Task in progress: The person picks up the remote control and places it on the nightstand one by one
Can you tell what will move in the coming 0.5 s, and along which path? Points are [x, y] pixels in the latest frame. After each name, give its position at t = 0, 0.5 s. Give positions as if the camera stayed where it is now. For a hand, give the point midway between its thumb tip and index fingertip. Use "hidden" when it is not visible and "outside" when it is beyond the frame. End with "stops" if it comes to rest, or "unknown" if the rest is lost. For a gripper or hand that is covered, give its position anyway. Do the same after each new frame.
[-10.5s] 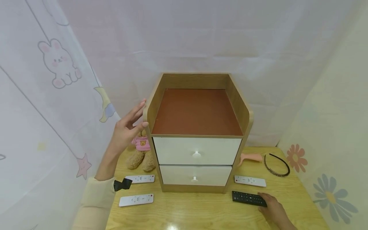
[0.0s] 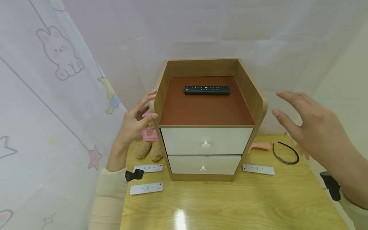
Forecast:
right hand: [270, 105] [276, 140]

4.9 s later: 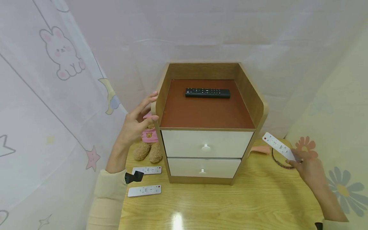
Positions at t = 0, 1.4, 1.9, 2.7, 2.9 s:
white remote control: [281, 148] [304, 117] [293, 105] [253, 91] hidden
right hand: [286, 157] [314, 125] [302, 114] [265, 99] unknown

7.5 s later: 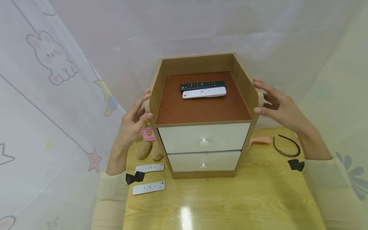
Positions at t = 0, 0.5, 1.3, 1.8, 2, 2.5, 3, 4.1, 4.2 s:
white remote control: [148, 188] [148, 188] [148, 188] [150, 188] [151, 189] [153, 183] [166, 175] [208, 128] hidden
left hand: [145, 105] [137, 108] [140, 187] [139, 191] [138, 192] [138, 187] [150, 180] [187, 134] unknown

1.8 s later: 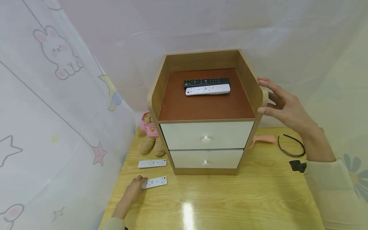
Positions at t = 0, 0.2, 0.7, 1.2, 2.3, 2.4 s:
white remote control: [151, 183] [151, 184] [152, 178] [163, 172] [206, 126] hidden
left hand: [141, 186] [140, 186] [141, 182] [151, 176] [188, 131] unknown

